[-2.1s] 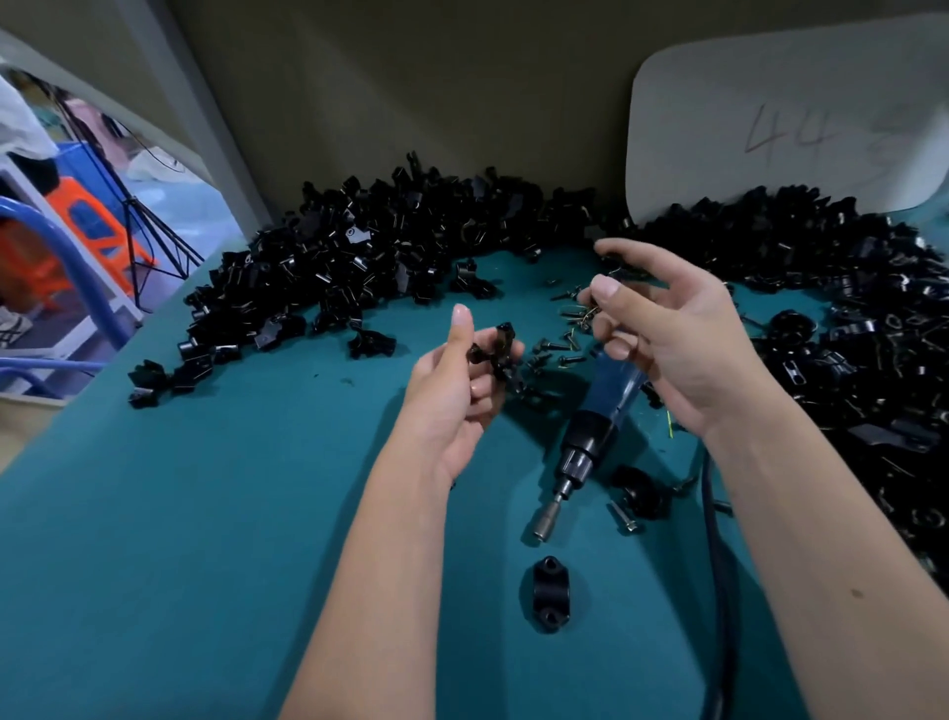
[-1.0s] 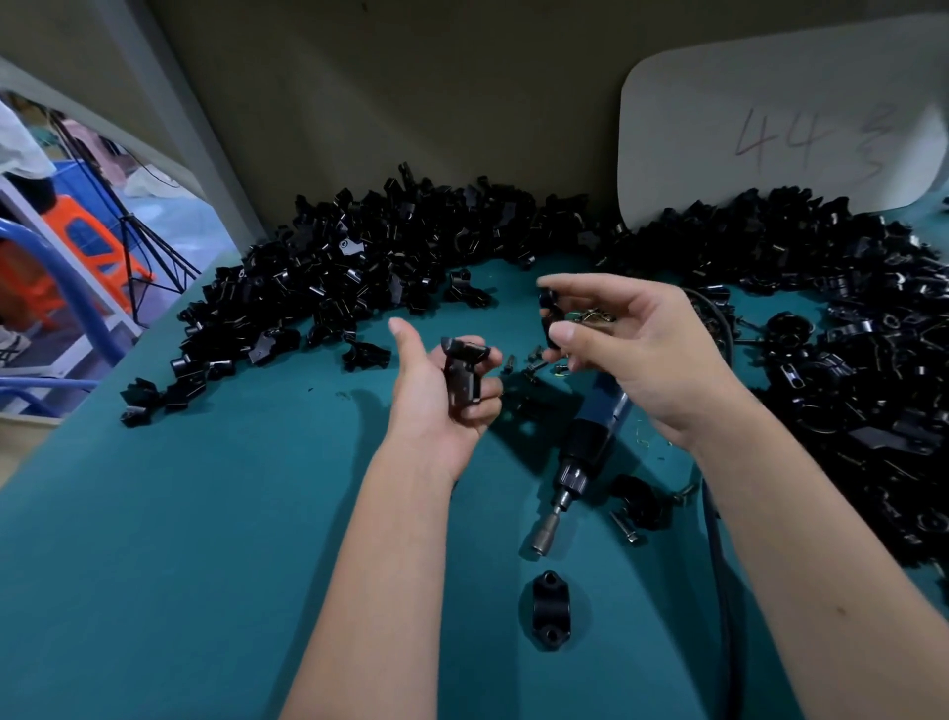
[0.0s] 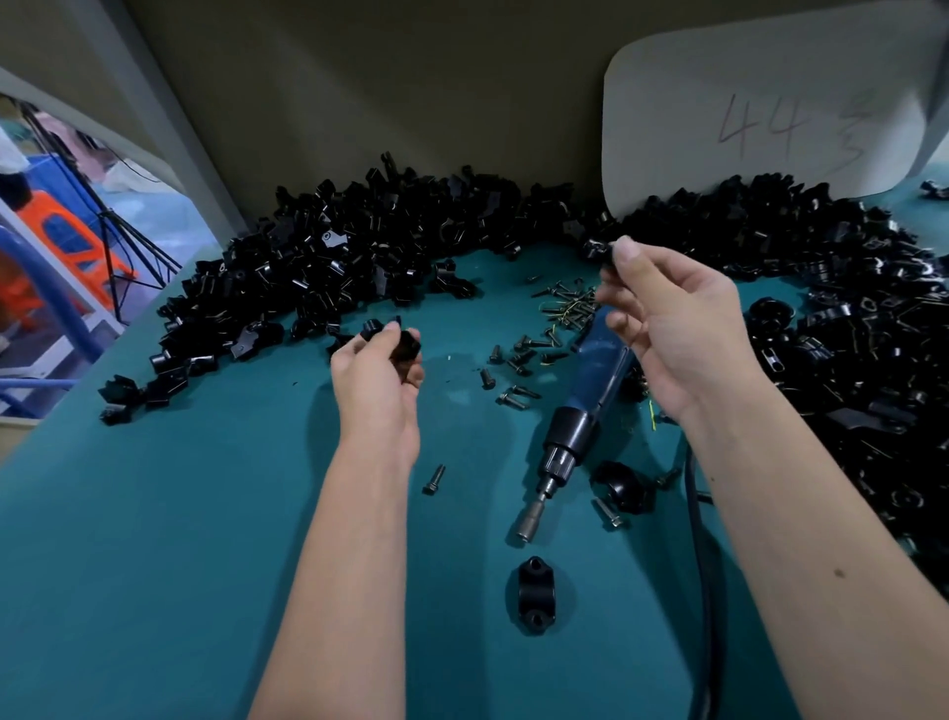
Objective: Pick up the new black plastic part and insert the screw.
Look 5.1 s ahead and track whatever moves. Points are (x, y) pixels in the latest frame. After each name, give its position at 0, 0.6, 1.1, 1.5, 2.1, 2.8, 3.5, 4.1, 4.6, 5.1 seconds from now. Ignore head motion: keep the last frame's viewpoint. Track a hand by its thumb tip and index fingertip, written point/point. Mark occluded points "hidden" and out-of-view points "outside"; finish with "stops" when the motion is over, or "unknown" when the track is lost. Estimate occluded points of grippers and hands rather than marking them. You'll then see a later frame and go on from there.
black clamp bracket body: (391, 343) (482, 331) (465, 345) (474, 352) (514, 353) (463, 356) (485, 359) (474, 369) (479, 373) (478, 360)
black curved clamp cap: (601, 252) (497, 306) (480, 308) (495, 313) (530, 315) (476, 318) (498, 325) (490, 332) (500, 337) (491, 325)
left hand: (392, 331)/(391, 330) (485, 323)/(484, 290) (465, 332)/(479, 305) (477, 318)/(494, 316) (517, 317)/(517, 321) (461, 312)/(462, 330) (487, 322)/(484, 334) (482, 335)/(481, 334) (491, 339)/(491, 329) (493, 342)/(488, 323)
right hand: (617, 252)/(608, 260) (511, 315)/(515, 300) (491, 314)/(490, 302) (486, 333)/(501, 311) (669, 384)/(658, 362) (680, 377)/(667, 373) (670, 397)/(676, 387) (497, 297)/(502, 302) (494, 310)/(502, 309) (502, 323)/(482, 292)

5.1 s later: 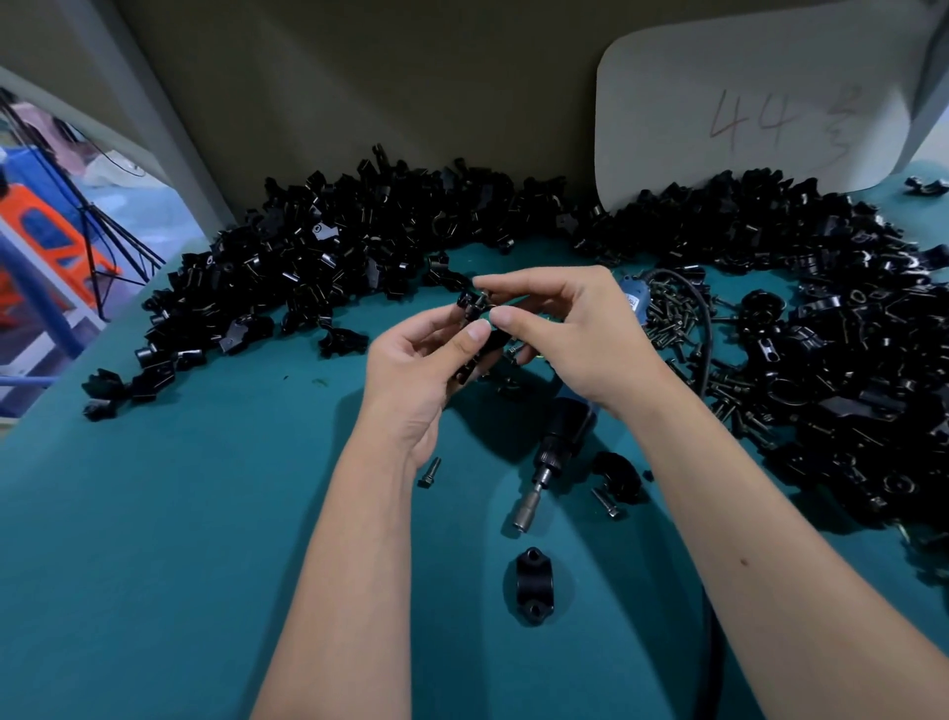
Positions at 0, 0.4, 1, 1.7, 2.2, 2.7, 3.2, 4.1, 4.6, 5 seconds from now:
black clamp bracket body: (473, 350) (470, 350) (474, 350) (420, 343) (449, 347) (471, 354) (470, 367) stops
black curved clamp cap: (486, 315) (481, 313) (489, 308) (436, 304) (462, 310) (487, 317) (487, 331) stops
small metal screw: (482, 303) (480, 304) (483, 299) (414, 292) (435, 296) (465, 300) hidden hidden hidden hidden
small metal screw: hidden hidden hidden hidden (515, 312) (508, 299) (492, 312) hidden hidden hidden
left hand: (489, 332)/(483, 313) (486, 330)/(469, 312) (482, 327)/(483, 307) (419, 310)/(426, 316) (442, 313)/(452, 321) (467, 320)/(476, 319) (474, 305)/(492, 316) (490, 314)/(512, 312) (482, 304)/(505, 311) (486, 307)/(514, 316)
right hand: (497, 313)/(478, 282) (499, 316)/(480, 285) (501, 316)/(482, 279) (531, 367)/(506, 362) (517, 321)/(507, 303) (507, 304)/(510, 293) (494, 315)/(499, 317) (494, 307)/(504, 321) stops

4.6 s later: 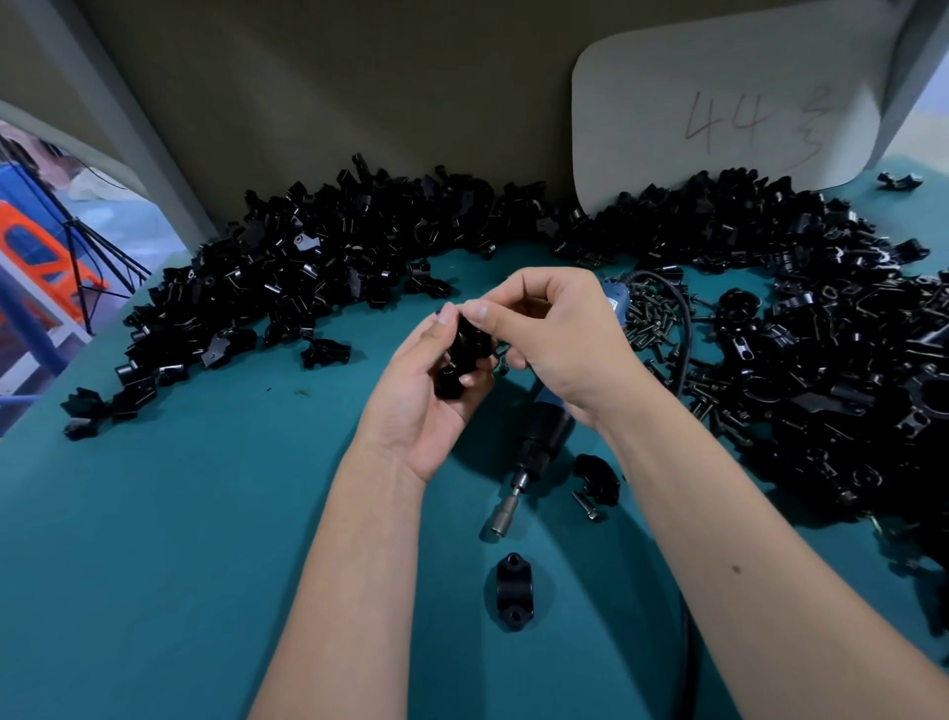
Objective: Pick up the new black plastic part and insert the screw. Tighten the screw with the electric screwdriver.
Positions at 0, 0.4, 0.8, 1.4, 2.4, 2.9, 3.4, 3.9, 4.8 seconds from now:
black clamp bracket body: (457, 365) (456, 371) (458, 380) (465, 383) (472, 354) (484, 362) (491, 348) (496, 355) (439, 369)
black curved clamp cap: (473, 336) (471, 342) (471, 353) (479, 355) (488, 318) (498, 332) (499, 329) (501, 328) (446, 346)
small metal screw: hidden hidden hidden hidden (466, 301) hidden hidden hidden (447, 328)
small metal screw: hidden hidden (472, 332) (481, 336) hidden hidden hidden hidden (471, 353)
blue electric screwdriver: (550, 413) (550, 413) (550, 413) (550, 413) (550, 413) (550, 413) (550, 413) (550, 413) (632, 264)
left hand: (458, 313)/(482, 318) (462, 315)/(492, 323) (468, 326)/(498, 339) (470, 334)/(510, 316) (467, 317)/(481, 309) (493, 332)/(490, 318) (503, 345)/(497, 327) (498, 343)/(498, 327) (442, 334)/(442, 358)
right hand: (470, 310)/(482, 322) (475, 314)/(481, 326) (483, 328)/(481, 338) (490, 332)/(475, 303) (491, 289)/(494, 300) (495, 308)/(500, 330) (501, 305)/(531, 353) (502, 296)/(525, 339) (649, 226)/(653, 250)

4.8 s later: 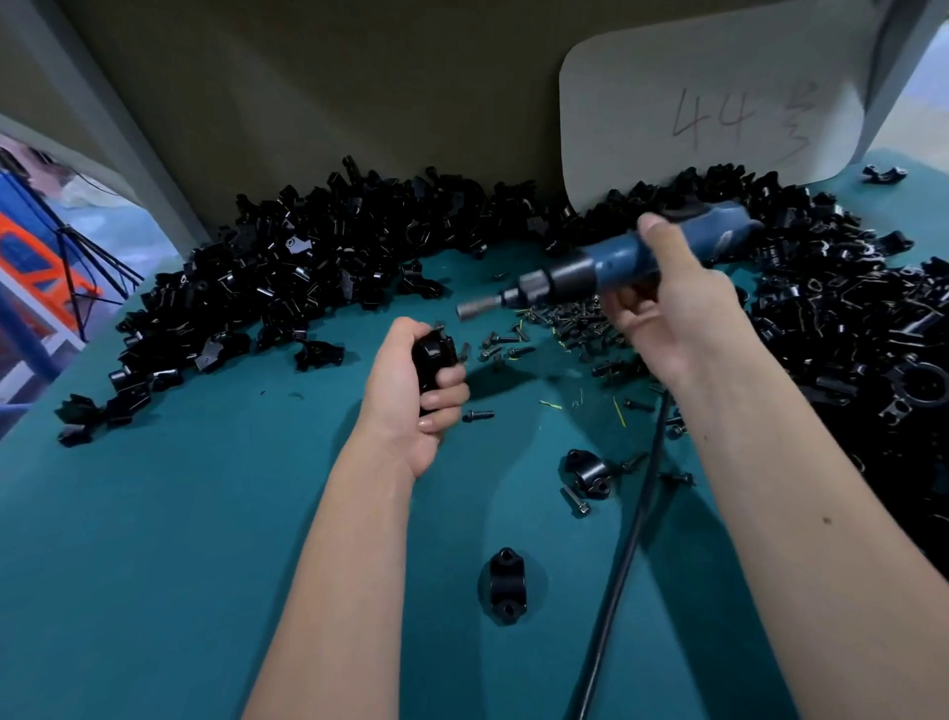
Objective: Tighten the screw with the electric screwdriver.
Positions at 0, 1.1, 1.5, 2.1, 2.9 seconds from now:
black clamp bracket body: (432, 368) (476, 418) (468, 413) stops
black curved clamp cap: (437, 346) (492, 410) (485, 406) stops
blue electric screwdriver: (620, 261) (690, 245) (679, 245) (673, 248) (674, 253)
left hand: (434, 333)/(434, 358) (497, 394)/(483, 405) (489, 387)/(473, 405) stops
right hand: (636, 223)/(640, 247) (654, 197)/(668, 216) (650, 199)/(659, 224) (639, 205)/(652, 221) (645, 208)/(656, 228)

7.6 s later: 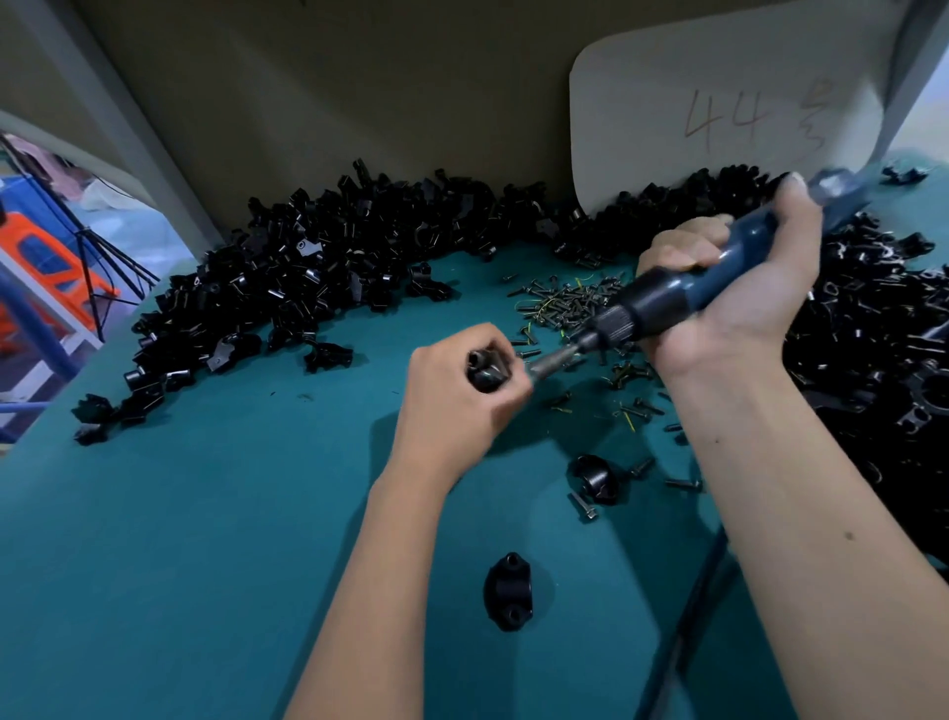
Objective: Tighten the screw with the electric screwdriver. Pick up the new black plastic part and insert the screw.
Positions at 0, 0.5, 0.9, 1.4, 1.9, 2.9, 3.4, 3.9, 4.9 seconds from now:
black clamp bracket body: (483, 371) (418, 379) (449, 375) (714, 299) hidden hidden hidden hidden hidden
black curved clamp cap: hidden (432, 346) (458, 347) hidden hidden hidden hidden hidden hidden
blue electric screwdriver: (709, 275) (574, 319) (547, 376) (539, 405) stops
black clamp bracket body: (328, 356) (328, 356) (328, 356) (328, 356) (328, 356) (328, 356) (372, 364) (421, 374) (451, 332)
black curved clamp cap: hidden hidden hidden hidden hidden hidden (529, 276) (541, 283) (531, 302)
left hand: (514, 374)/(511, 377) (417, 329)/(423, 361) (438, 332)/(453, 352) (704, 214)/(691, 281) (834, 257)/(800, 318) (580, 251)/(587, 279) (357, 354)/(348, 351) (441, 371)/(417, 363) (428, 327)/(445, 303)
right hand: (778, 176)/(730, 239) (546, 297)/(582, 284) (521, 318)/(571, 311) (693, 257)/(703, 279) (868, 200)/(846, 209) (636, 212)/(646, 247) (509, 283)/(512, 260) (536, 281)/(527, 247) (533, 271)/(513, 294)

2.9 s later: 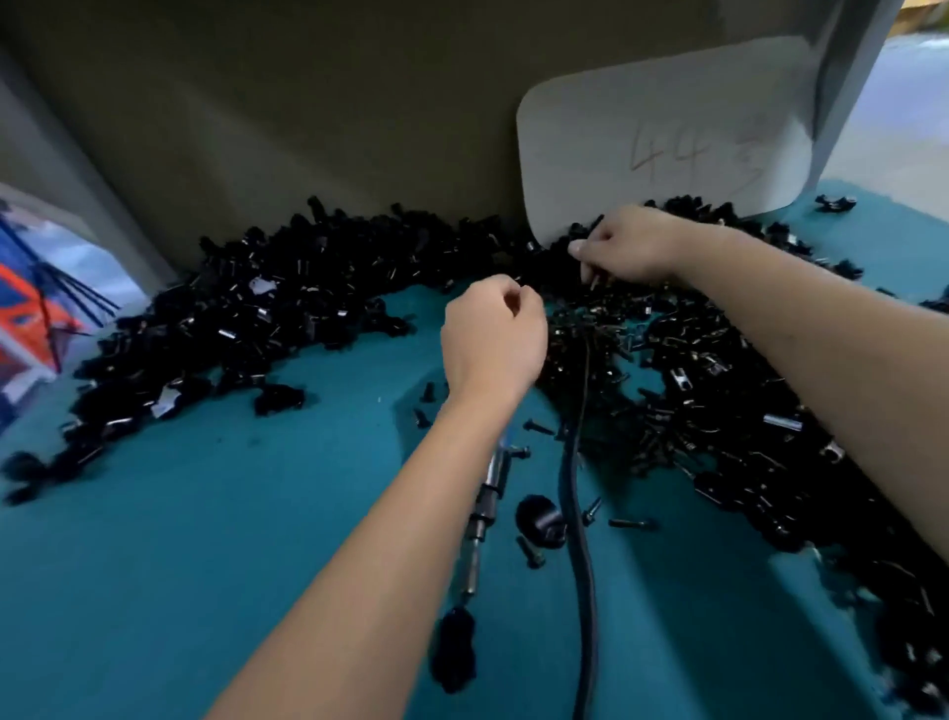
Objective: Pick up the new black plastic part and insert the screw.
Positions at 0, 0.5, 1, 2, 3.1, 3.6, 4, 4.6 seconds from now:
black clamp bracket body: (279, 398) (320, 408) (366, 418) (393, 376) (398, 387) (404, 394) (430, 389) (432, 393)
black curved clamp cap: hidden (469, 318) (478, 327) (464, 349) (418, 327) (418, 356) (438, 355) (443, 357)
left hand: (518, 292)/(528, 318) (302, 399)/(293, 396) (387, 414)/(361, 408) (369, 373)/(385, 348) (396, 374)/(397, 348) (404, 369)/(416, 360) (425, 367)/(433, 360) (435, 367)/(437, 361)
right hand: (574, 250)/(587, 283) (450, 325)/(451, 302) (473, 325)/(462, 291) (462, 320)/(448, 340) (428, 346)/(423, 335) (432, 374)/(430, 345) (519, 321)/(506, 333) (608, 314)/(604, 326)

